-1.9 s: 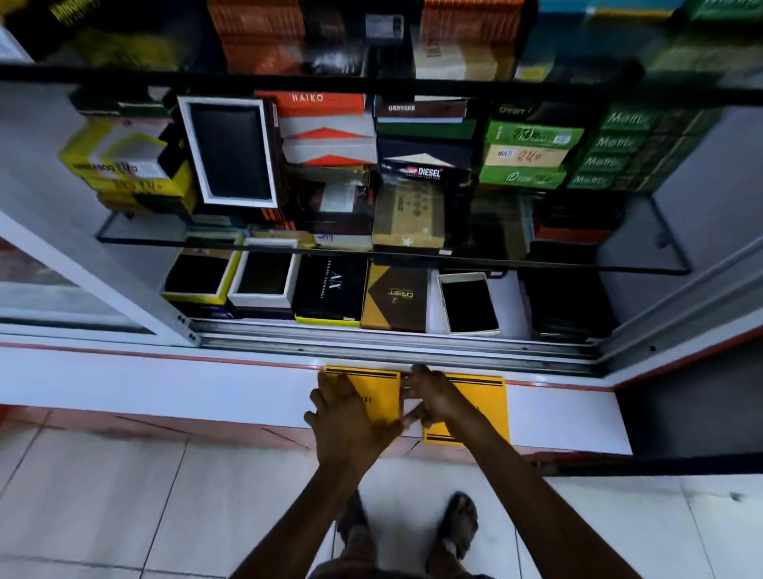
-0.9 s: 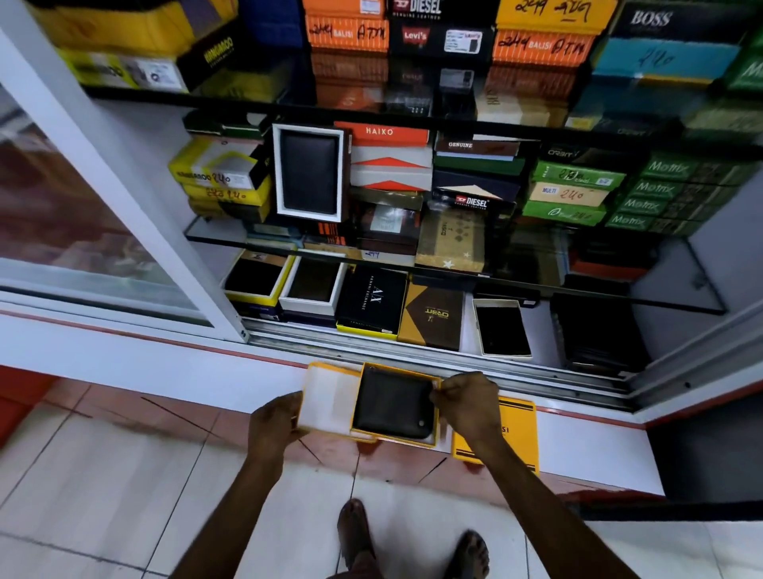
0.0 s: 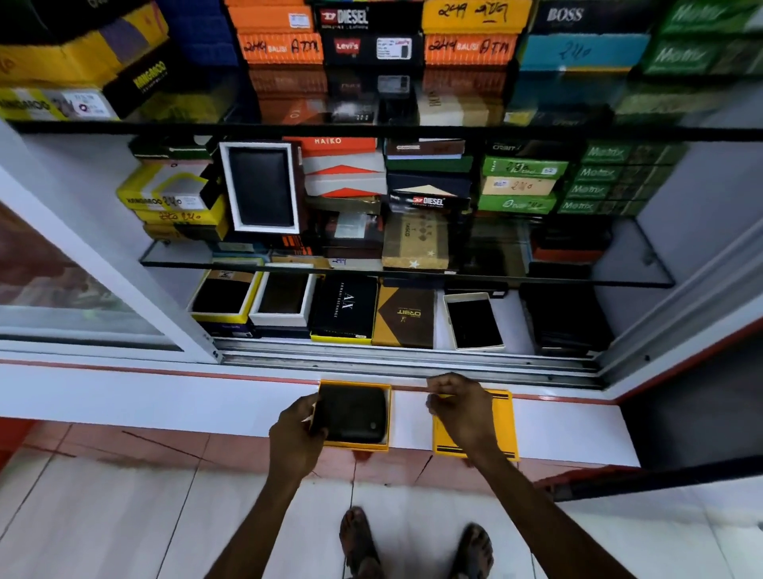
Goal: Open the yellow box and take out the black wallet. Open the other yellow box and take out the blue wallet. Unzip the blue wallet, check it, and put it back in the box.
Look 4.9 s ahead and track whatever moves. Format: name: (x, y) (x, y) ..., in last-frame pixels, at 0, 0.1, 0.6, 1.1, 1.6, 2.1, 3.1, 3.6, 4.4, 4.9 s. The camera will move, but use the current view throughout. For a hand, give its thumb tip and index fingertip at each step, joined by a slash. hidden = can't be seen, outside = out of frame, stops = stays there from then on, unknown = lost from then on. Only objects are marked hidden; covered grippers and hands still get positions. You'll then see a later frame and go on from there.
yellow box lid: (475, 424) (475, 424) (475, 422) (478, 418) (426, 412) hidden hidden hidden hidden hidden
blue zip wallet: hidden hidden hidden hidden (485, 425) (474, 423) (472, 421) (426, 392) (452, 347) (481, 321)
left hand: (325, 433)/(323, 403) (327, 433)/(322, 404) (474, 417)/(446, 404) (527, 432)/(441, 398) (406, 402)/(412, 406) (431, 427)/(438, 438) (434, 409)/(440, 423) (444, 360)/(459, 382) (435, 322)/(445, 346) (454, 338)/(447, 340)
right hand: (434, 402)/(430, 389) (458, 400)/(452, 388) (531, 396)/(508, 419) (546, 393)/(515, 409) (527, 422)/(525, 414) (516, 420)/(520, 411) (486, 406)/(509, 415) (517, 335)/(497, 327) (506, 335)/(503, 343) (545, 301)/(546, 306)

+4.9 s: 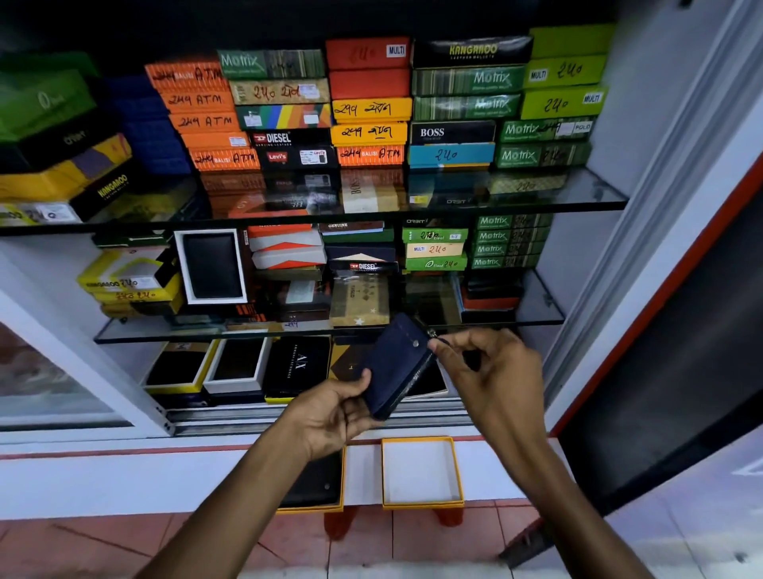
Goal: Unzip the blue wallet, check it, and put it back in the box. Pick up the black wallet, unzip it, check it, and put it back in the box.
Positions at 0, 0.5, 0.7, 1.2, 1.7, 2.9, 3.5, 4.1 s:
blue zip wallet: (395, 364) (395, 336) (390, 340) (404, 374) (401, 372) (420, 462) (417, 472) (417, 472)
left hand: (377, 382)/(380, 386) (380, 346)/(386, 357) (376, 352)/(382, 359) (378, 369)/(394, 367) (370, 359)/(379, 367) (395, 454)/(387, 443) (320, 460)/(317, 451) (280, 478)/(279, 480)
right hand: (436, 341)/(441, 346) (405, 390)/(404, 382) (431, 359)/(429, 357) (425, 320)/(421, 316) (459, 328)/(431, 360) (453, 458)/(448, 446) (383, 450)/(374, 448) (314, 465)/(340, 451)

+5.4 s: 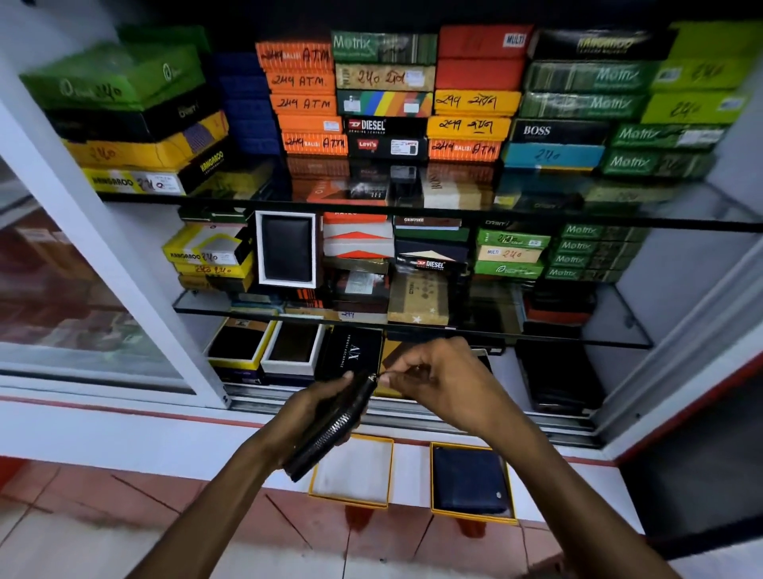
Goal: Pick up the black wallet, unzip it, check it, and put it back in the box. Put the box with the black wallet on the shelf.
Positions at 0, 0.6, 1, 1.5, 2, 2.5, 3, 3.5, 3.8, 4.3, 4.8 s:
yellow box tray: (353, 469) (353, 469) (353, 469) (353, 469) (353, 469) (353, 469) (353, 469) (353, 469) (353, 469) (356, 467) (364, 341)
black zip wallet: (331, 426) (384, 389) (390, 325) (393, 328) (403, 391) (413, 382) (403, 383) (373, 412) (352, 460) (356, 468) (364, 342)
left hand: (356, 376)/(369, 408) (355, 385)/(369, 389) (371, 348)/(391, 351) (364, 335)/(384, 335) (379, 354)/(399, 341) (383, 352)/(392, 367) (356, 390)/(369, 380) (336, 420)/(332, 384) (331, 445)/(329, 435) (329, 453)/(324, 457) (321, 335)/(315, 323)
right hand: (381, 376)/(385, 382) (428, 341)/(425, 365) (394, 378)/(388, 405) (424, 339)/(421, 369) (425, 314)/(435, 336) (470, 306)/(460, 342) (454, 399)/(456, 387) (410, 433)/(412, 403) (382, 474)/(384, 466) (383, 474)/(381, 472) (408, 346)/(414, 328)

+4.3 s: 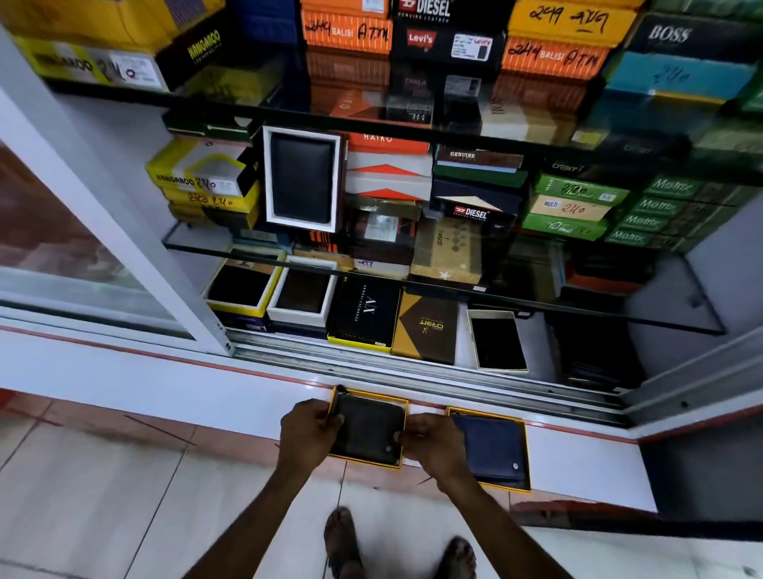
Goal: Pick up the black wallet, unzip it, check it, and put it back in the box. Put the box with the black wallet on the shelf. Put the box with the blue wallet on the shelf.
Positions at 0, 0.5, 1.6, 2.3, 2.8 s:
yellow box tray: (368, 427) (400, 307) (425, 191) (427, 199) (427, 199)
black zip wallet: (368, 429) (398, 308) (423, 194) (427, 200) (427, 200)
yellow box tray: (490, 449) (490, 449) (490, 449) (485, 448) (538, 358)
blue zip wallet: (491, 449) (491, 449) hidden (497, 453) (562, 364)
left hand: (341, 412)/(335, 414) (347, 296)/(341, 281) (406, 224)/(386, 191) (470, 443)/(462, 457) (510, 354)/(507, 333)
right hand: (396, 437)/(396, 436) (454, 319)/(463, 297) (484, 239)/(493, 207) (528, 450)/(527, 473) (595, 369)/(609, 360)

